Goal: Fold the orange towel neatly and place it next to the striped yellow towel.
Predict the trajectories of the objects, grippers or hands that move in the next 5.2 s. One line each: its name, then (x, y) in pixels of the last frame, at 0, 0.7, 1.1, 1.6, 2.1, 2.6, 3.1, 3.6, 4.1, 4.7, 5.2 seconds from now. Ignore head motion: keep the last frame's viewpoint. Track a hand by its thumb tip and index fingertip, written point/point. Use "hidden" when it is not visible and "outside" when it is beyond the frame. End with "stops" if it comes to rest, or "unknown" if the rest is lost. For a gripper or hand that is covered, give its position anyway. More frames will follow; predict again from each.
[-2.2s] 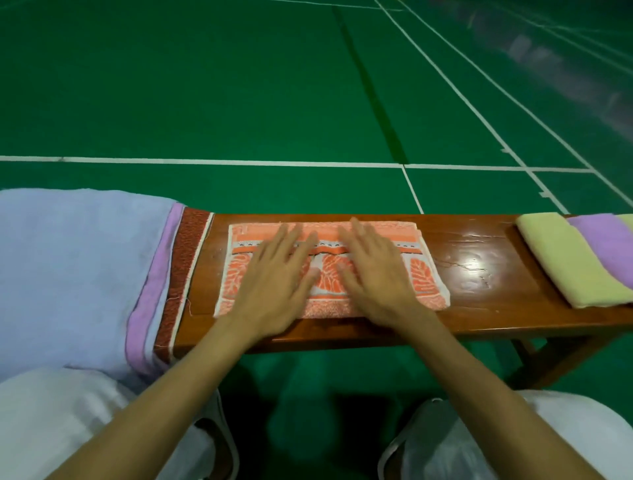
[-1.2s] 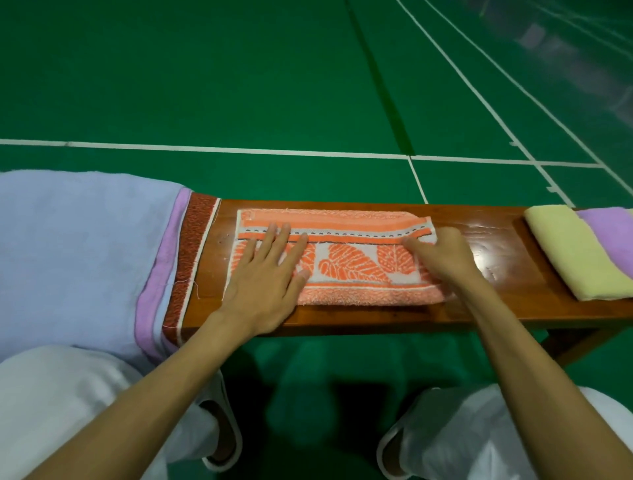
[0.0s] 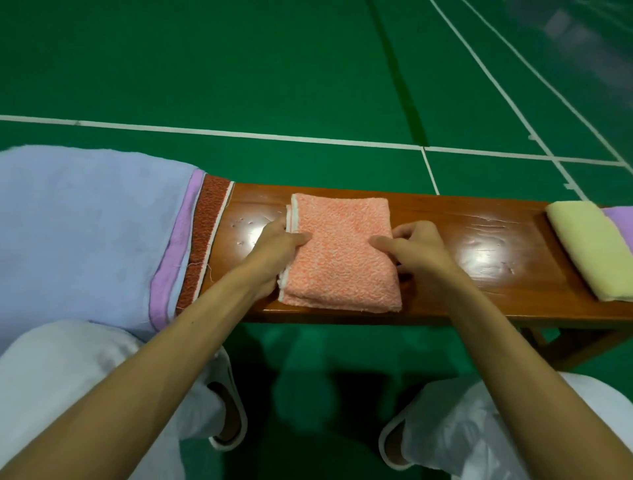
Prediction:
orange patterned towel: (341, 253) (348, 252) (348, 252) (346, 266) (346, 246) (351, 250) (342, 250) (342, 250) (356, 255) (479, 236) (585, 260)
left hand: (309, 233)/(311, 226) (332, 254)/(335, 220) (333, 262)/(329, 219) (306, 316)/(318, 266) (304, 231)/(306, 244) (336, 238)/(329, 201) (344, 256)/(345, 224) (284, 253)/(287, 223) (341, 247)/(303, 263) (454, 200)/(421, 202) (555, 221)/(521, 201)
right hand: (368, 237)/(381, 247) (363, 252)/(367, 214) (384, 248)/(385, 207) (382, 319)/(378, 259) (389, 244)/(383, 257) (379, 231)/(391, 261) (349, 239)/(350, 209) (377, 238)/(370, 214) (378, 231)/(396, 254) (504, 235)/(500, 241) (611, 249)/outside

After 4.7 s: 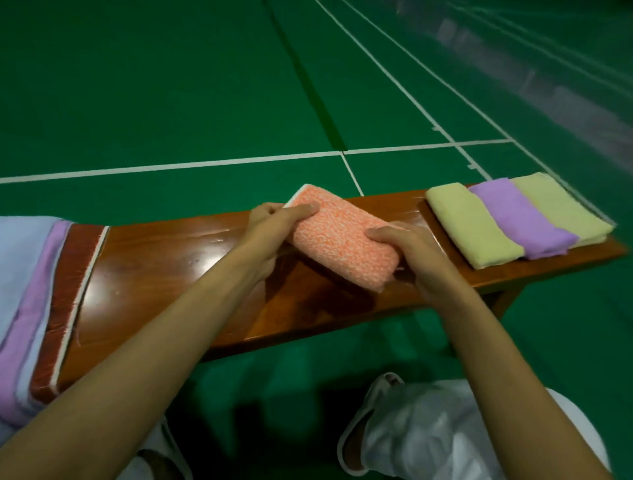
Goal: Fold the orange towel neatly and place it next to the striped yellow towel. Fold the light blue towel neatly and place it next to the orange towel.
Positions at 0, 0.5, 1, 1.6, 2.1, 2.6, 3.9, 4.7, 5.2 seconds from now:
orange patterned towel: (342, 237) (449, 237) (408, 228) stops
light blue towel: (18, 267) (18, 267) (18, 267) (18, 267) (18, 267) (18, 267) (238, 291) (230, 291) (230, 291)
left hand: (320, 206)/(297, 212) (424, 206)/(396, 192) (454, 232)/(443, 205) (381, 233)/(372, 190) (102, 279)/(83, 228) outside (143, 267)/(134, 275) (182, 292)/(160, 243) (150, 260)/(116, 253)
right hand: (363, 231)/(368, 236) (469, 223)/(490, 229) (451, 227)/(451, 202) (394, 207)/(404, 169) (158, 276)/(177, 220) outside (320, 227)/(316, 232) (271, 266)/(281, 227) (295, 243)/(321, 223)

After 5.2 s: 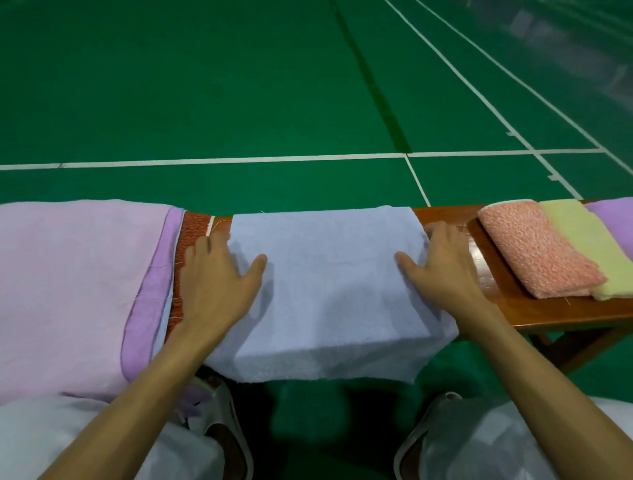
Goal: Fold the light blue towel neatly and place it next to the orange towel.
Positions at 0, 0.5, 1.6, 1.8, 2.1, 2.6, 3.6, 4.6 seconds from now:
light blue towel: (331, 292) (330, 291) (341, 294) (340, 293) (342, 285) (329, 217) (336, 290) (336, 290)
left hand: (263, 254)/(231, 244) (244, 256)/(236, 260) (232, 261)/(225, 255) (229, 260)/(225, 264) (234, 221)/(235, 218) (217, 241)/(213, 232) (317, 280)/(309, 241) (248, 271)/(213, 264)
right hand: (395, 251)/(423, 233) (417, 248)/(421, 249) (456, 260)/(452, 240) (447, 259)/(449, 252) (434, 204)/(432, 203) (451, 236)/(452, 228) (339, 275)/(337, 243) (420, 254)/(442, 249)

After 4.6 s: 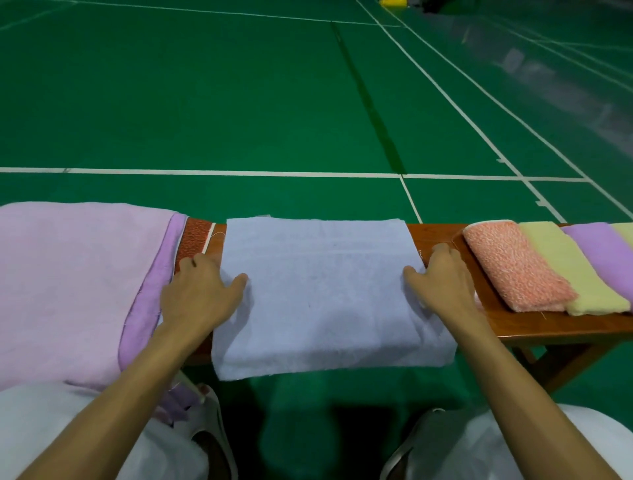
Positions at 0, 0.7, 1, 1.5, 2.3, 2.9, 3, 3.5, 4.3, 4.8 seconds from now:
light blue towel: (328, 297) (332, 294) (328, 296) (331, 302) (325, 243) (321, 277) (321, 277) (321, 277) (338, 278) (352, 286)
left hand: (242, 274)/(210, 267) (251, 274)/(254, 238) (236, 270)/(246, 252) (241, 266)/(233, 266) (226, 260)/(220, 254) (277, 255)/(271, 239) (301, 267)/(293, 234) (278, 271)/(269, 237) (325, 289)/(318, 259) (274, 245)/(295, 261)
right hand: (406, 266)/(426, 262) (414, 271)/(412, 233) (422, 274)/(415, 256) (429, 271)/(421, 267) (436, 252)/(431, 240) (367, 253)/(373, 237) (330, 265)/(334, 231) (354, 260)/(364, 233) (407, 251)/(410, 249) (419, 226)/(419, 189)

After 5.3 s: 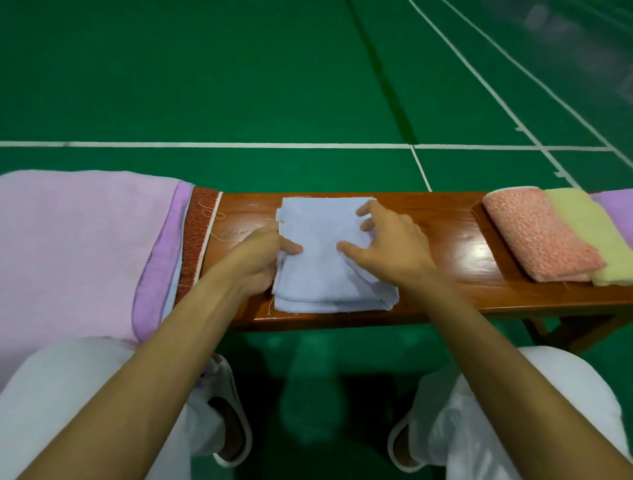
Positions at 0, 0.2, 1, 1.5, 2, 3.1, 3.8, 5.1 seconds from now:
light blue towel: (328, 254) (325, 251) (331, 270) (329, 261) (329, 253) (330, 258) (348, 251) (470, 229)
left hand: (303, 252)/(310, 234) (302, 251)/(301, 228) (282, 322)/(308, 264) (288, 263)/(294, 245) (287, 234)/(270, 251) (297, 258)/(278, 243) (331, 235)/(308, 241) (513, 254)/(498, 212)
right hand: (334, 239)/(354, 209) (336, 307)/(340, 242) (381, 317)/(363, 273) (391, 251)/(383, 269) (384, 236)/(379, 252) (362, 257)/(352, 234) (377, 247)/(401, 259) (515, 234)/(514, 201)

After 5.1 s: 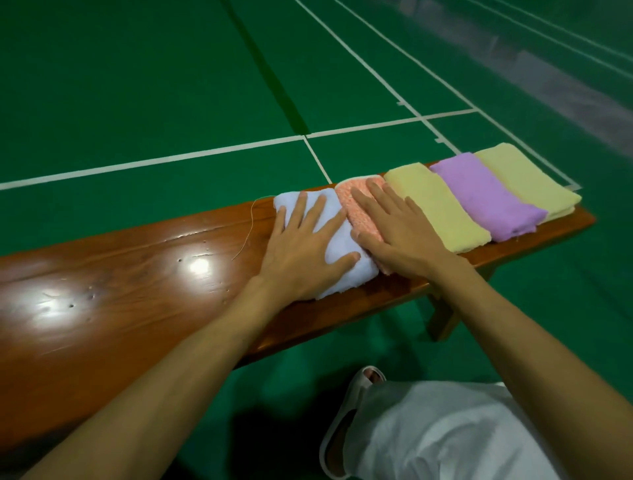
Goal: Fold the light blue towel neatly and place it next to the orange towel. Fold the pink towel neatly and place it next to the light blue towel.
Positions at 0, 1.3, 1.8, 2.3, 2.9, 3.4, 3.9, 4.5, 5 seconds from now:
pink towel: outside outside outside outside (161, 327) (139, 331) (141, 326) (124, 343) (124, 341)
left hand: (356, 252)/(343, 205) outside outside outside (37, 311)/(9, 285) (60, 331)/(28, 282) outside outside outside
right hand: (356, 229)/(357, 190) outside outside (57, 234)/(27, 248) (235, 218)/(240, 219) (190, 282)/(204, 233) (250, 260)/(267, 256) (265, 270)/(242, 255) (271, 255)/(259, 253)

